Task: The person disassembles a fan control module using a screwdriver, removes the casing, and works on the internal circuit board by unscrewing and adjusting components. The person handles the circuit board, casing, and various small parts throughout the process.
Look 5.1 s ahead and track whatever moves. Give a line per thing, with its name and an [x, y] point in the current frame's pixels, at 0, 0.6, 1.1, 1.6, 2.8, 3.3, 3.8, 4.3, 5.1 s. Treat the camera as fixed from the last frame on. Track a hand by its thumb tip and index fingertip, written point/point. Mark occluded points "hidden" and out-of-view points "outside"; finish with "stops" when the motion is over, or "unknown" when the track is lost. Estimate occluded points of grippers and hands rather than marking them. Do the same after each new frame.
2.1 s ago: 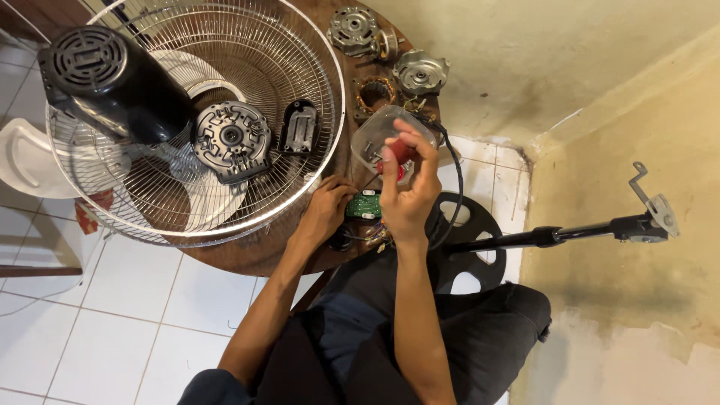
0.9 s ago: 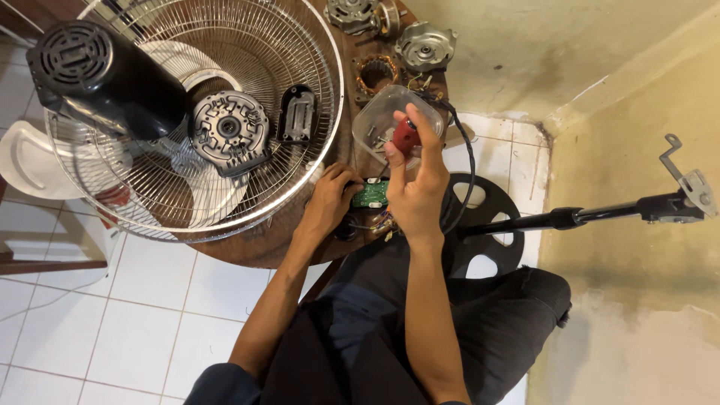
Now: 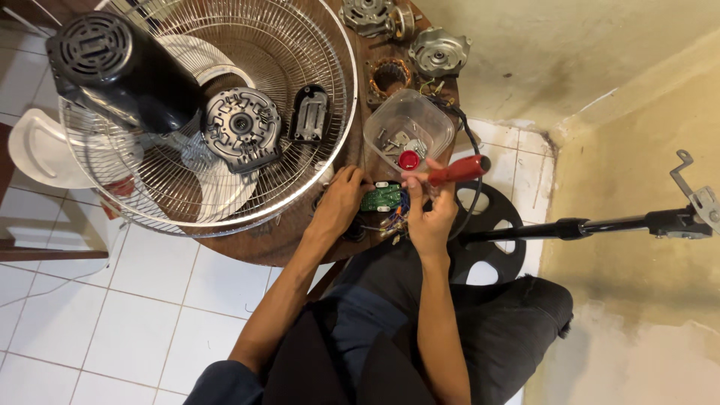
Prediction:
red-handled screwdriver: [448, 174] [479, 185] [482, 184] [461, 186] [427, 184] [415, 186] [416, 190] [415, 189] [418, 183]
black control module casing: [367, 199] [403, 199] [403, 199] [365, 196] [355, 206] [365, 193] stops
left hand: [370, 188]/[367, 181] [385, 167]/[389, 157] [388, 161]/[391, 148] [352, 203]/[360, 194] [366, 208]/[372, 196] [375, 212]/[376, 201] [373, 211]/[372, 202] [365, 207]/[373, 199] [371, 208]/[374, 202]
right hand: [411, 177]/[428, 157] [448, 178]/[458, 166] [450, 177]/[459, 166] [426, 186]/[471, 160] [401, 190]/[434, 159] [395, 192]/[422, 155] [396, 195]/[428, 170] [398, 195]/[414, 185] [396, 193]/[422, 165]

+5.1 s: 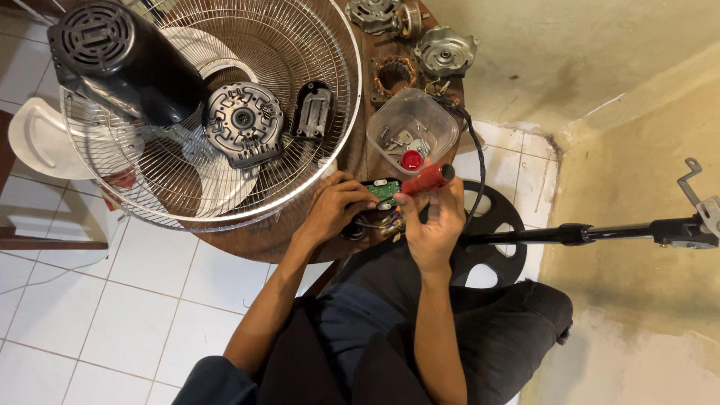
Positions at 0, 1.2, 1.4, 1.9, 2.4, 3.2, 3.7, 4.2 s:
red-handled screwdriver: [420, 182] [401, 180] [405, 178] [407, 159] [412, 183] [415, 179] [418, 179] [424, 181]
right hand: [397, 192]/[424, 164] [388, 193]/[394, 168] [380, 194]/[402, 176] [385, 193]/[415, 170] [391, 190]/[407, 182] [402, 190]/[419, 171] [409, 189]/[418, 172] [407, 189]/[426, 180]

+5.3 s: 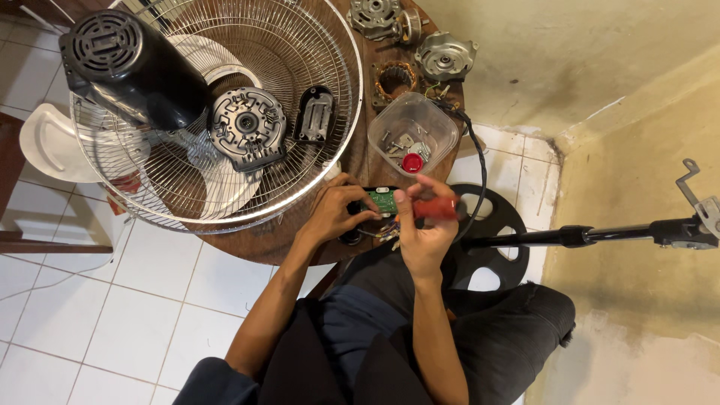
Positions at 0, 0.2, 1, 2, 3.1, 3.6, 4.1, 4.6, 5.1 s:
red-handled screwdriver: [429, 209] [426, 210] [423, 186] [423, 189] [415, 194] [418, 190] [421, 185] [431, 188] [457, 188]
left hand: [376, 219]/[371, 209] [375, 219]/[369, 209] [368, 216]/[374, 203] [366, 220]/[376, 199] [357, 219]/[379, 192] [356, 221]/[380, 196] [359, 219]/[380, 195] [361, 220]/[378, 198] [369, 212]/[380, 195]
right hand: [397, 195]/[418, 176] [395, 199]/[424, 177] [408, 195]/[433, 181] [403, 195]/[429, 167] [394, 200]/[423, 172] [401, 199]/[429, 178] [404, 197]/[428, 171] [411, 194]/[433, 169] [437, 190]/[463, 172]

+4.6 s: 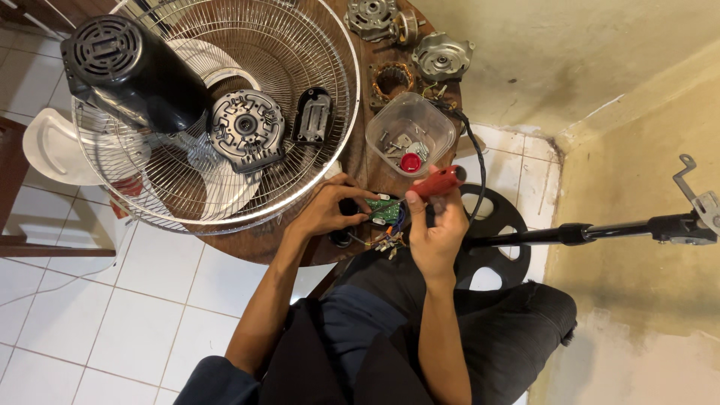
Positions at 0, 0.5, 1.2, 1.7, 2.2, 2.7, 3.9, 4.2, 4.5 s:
red-handled screwdriver: [429, 187] [455, 187] [514, 196] [517, 204] [415, 210] [414, 210] [412, 214] [410, 211] [413, 208]
black control module casing: [354, 206] [357, 204] [369, 212] [371, 204] [365, 204] [362, 202] [364, 203] stops
left hand: [361, 220]/[378, 198] [369, 212]/[379, 195] [405, 154]/[412, 142] [377, 201]/[379, 189] [368, 209]/[370, 191] [371, 212]/[370, 186] [374, 216]/[372, 186] stops
right hand: [409, 193]/[430, 168] [435, 189]/[461, 171] [496, 192]/[523, 180] [499, 203]/[531, 181] [408, 217]/[415, 206] [397, 210]/[410, 213] [399, 218]/[411, 222] [402, 221]/[411, 218] [403, 216]/[414, 214]

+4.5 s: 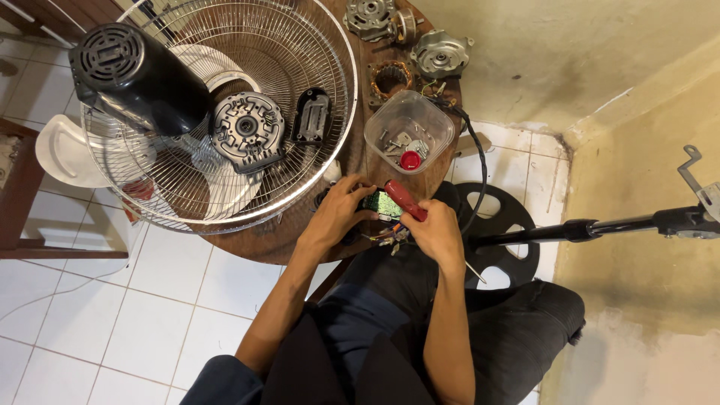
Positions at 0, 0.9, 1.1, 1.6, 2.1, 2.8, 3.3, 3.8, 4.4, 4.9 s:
left hand: [376, 219]/[376, 188] [390, 221]/[385, 189] [388, 224]/[386, 191] [387, 224]/[387, 189] [385, 223]/[384, 186] [384, 222]/[387, 187] [382, 226]/[387, 187] [383, 226]/[388, 189] [380, 224]/[388, 194] [382, 223]/[385, 212]
right hand: [403, 215]/[414, 213] [409, 217]/[420, 216] [410, 213]/[419, 211] [410, 211]/[419, 211] [411, 212]/[420, 211] [412, 213]/[418, 217] [410, 208]/[422, 204] [408, 208]/[417, 204] [408, 204]/[418, 202] [409, 200]/[418, 197]

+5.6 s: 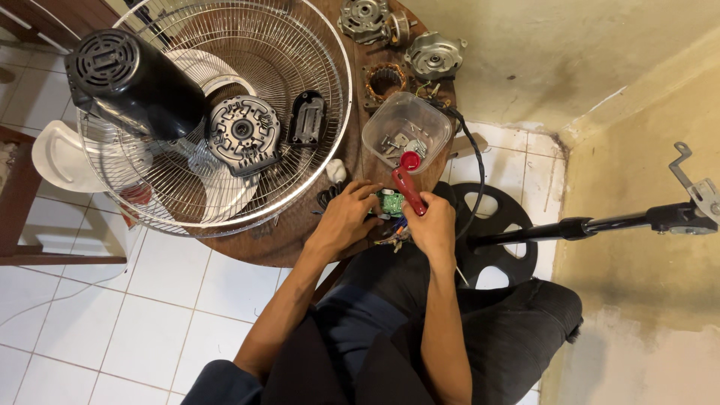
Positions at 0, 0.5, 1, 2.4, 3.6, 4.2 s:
green circuit board with wires: [389, 202] [387, 203] [384, 205] [382, 206] [379, 191] [378, 198]
black control module casing: [375, 208] [373, 209] [368, 212] [355, 204] [363, 201] [363, 207]
left hand: [379, 224]/[374, 212] [378, 223]/[382, 187] [376, 229]/[380, 185] [370, 213]/[363, 200] [375, 209]/[368, 178] [382, 219]/[368, 182]

